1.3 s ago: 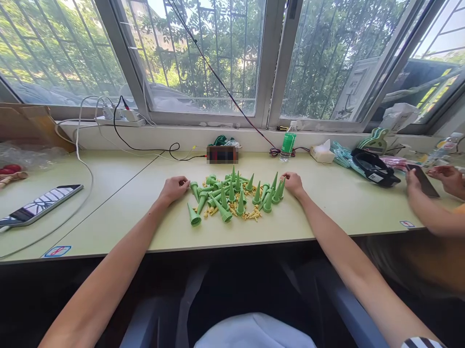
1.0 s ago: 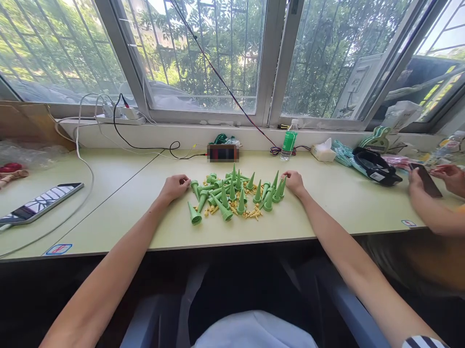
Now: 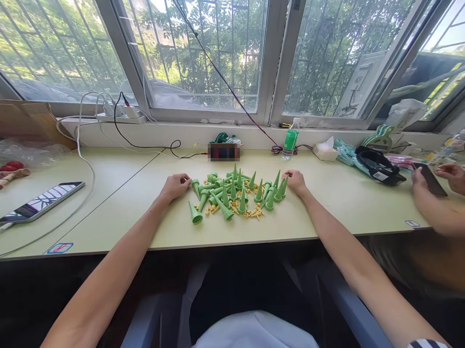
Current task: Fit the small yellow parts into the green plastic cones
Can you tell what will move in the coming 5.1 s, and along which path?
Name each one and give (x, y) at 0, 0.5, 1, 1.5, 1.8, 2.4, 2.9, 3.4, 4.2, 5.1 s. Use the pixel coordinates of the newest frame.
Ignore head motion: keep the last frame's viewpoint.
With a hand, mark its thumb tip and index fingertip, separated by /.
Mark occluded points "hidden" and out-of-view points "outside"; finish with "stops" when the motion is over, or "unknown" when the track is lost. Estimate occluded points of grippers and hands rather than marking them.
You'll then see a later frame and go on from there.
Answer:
green plastic cone: (276, 184) (276, 184) (276, 184) (276, 184) (276, 184) (276, 184) (276, 184) (277, 178) (277, 179) (271, 162)
left hand: (191, 181)/(191, 182) (191, 180)/(191, 181) (192, 175)/(191, 178) (188, 168)/(189, 161) (191, 169)/(192, 162) (191, 168)/(197, 176) (191, 169)/(196, 179) (191, 169)/(196, 181) (263, 221)/(266, 221) (263, 206)/(268, 208)
right hand: (284, 176)/(282, 178) (285, 176)/(282, 177) (284, 176)/(282, 177) (285, 161)/(278, 165) (291, 158)/(277, 164) (277, 168)/(272, 174) (271, 172)/(270, 180) (282, 163)/(275, 174) (278, 164)/(272, 175) (274, 142)/(265, 157)

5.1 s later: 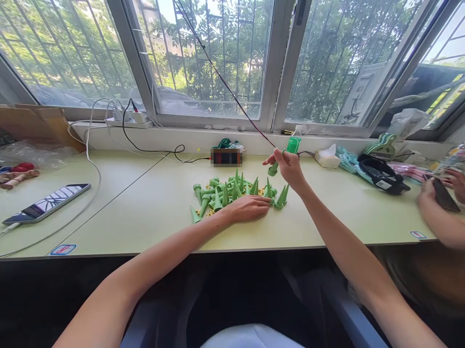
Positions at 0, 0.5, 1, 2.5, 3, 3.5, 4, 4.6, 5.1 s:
green plastic cone: (273, 168) hidden hidden (246, 194) (245, 197) (236, 188) (235, 188) (240, 190) (233, 182)
green plastic cone: (195, 217) (195, 217) (195, 217) (176, 209) (181, 209) stops
left hand: (265, 212)/(269, 214) (256, 222)/(258, 223) (238, 234)/(237, 237) (234, 204)/(231, 206) (244, 206)/(242, 201) (238, 197)/(235, 194) (239, 198)/(233, 195) (242, 198)/(240, 194) (239, 190)/(238, 191)
right hand: (277, 149)/(268, 163) (248, 181)/(250, 196) (239, 208)/(245, 221) (243, 178)/(238, 186) (250, 182)/(240, 187) (244, 185)/(243, 192) (241, 207)/(239, 209) (242, 199)/(241, 202) (244, 188)/(245, 191)

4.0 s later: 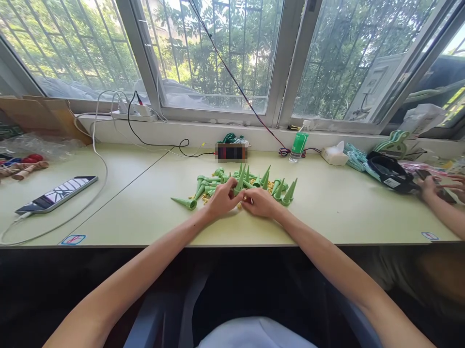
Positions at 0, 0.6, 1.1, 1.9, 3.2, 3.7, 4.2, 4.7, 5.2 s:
right hand: (245, 203)/(243, 204) (246, 195)/(245, 197) (249, 183)/(250, 186) (255, 179)/(254, 180) (252, 181)/(251, 183) (251, 181)/(251, 184) (250, 181)/(250, 183) (250, 181)/(251, 187) (249, 182)/(251, 189)

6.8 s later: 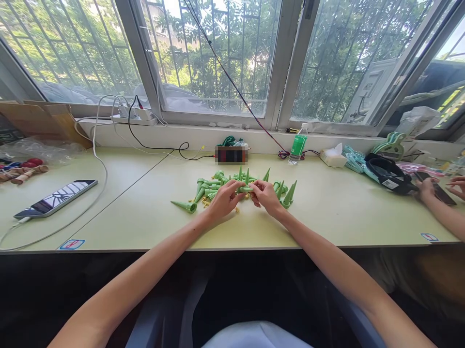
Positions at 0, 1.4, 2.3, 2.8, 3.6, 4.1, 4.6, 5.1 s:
left hand: (245, 193)/(247, 188) (247, 194)/(240, 197) (241, 181)/(244, 202) (248, 193)/(247, 190) (244, 183)/(245, 205) (245, 185)/(247, 206) (249, 192)/(243, 203) (249, 195)/(245, 193)

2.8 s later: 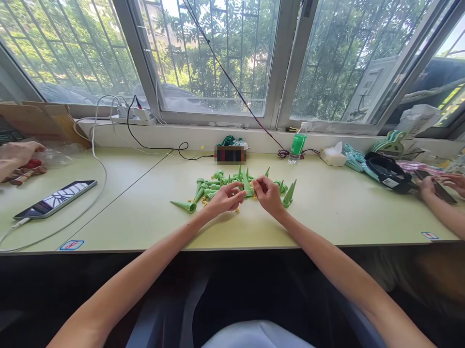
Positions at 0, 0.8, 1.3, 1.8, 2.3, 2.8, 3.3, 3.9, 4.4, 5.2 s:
left hand: (247, 192)/(246, 190) (244, 182)/(244, 205) (244, 185)/(247, 206) (248, 191)/(243, 203) (249, 194)/(245, 193) (246, 188)/(244, 193) (242, 182)/(250, 202) (250, 194)/(245, 200) (249, 197)/(247, 193) (244, 184)/(244, 206)

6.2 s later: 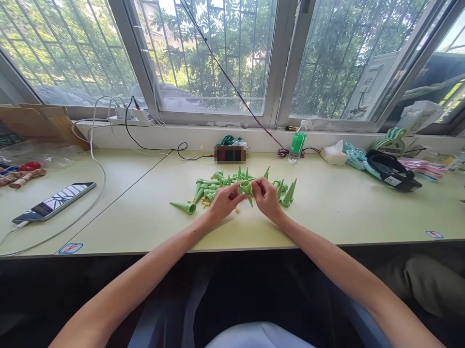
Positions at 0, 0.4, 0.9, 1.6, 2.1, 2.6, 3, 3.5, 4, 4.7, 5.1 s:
left hand: (248, 195)/(246, 187) (249, 193)/(246, 182) (241, 180)/(249, 205) (247, 189)/(245, 197) (249, 195)/(243, 197) (247, 197)/(242, 200) (245, 186)/(242, 201) (246, 186)/(249, 206) (247, 187)/(244, 202) (246, 195)/(247, 190) (248, 189)/(246, 188)

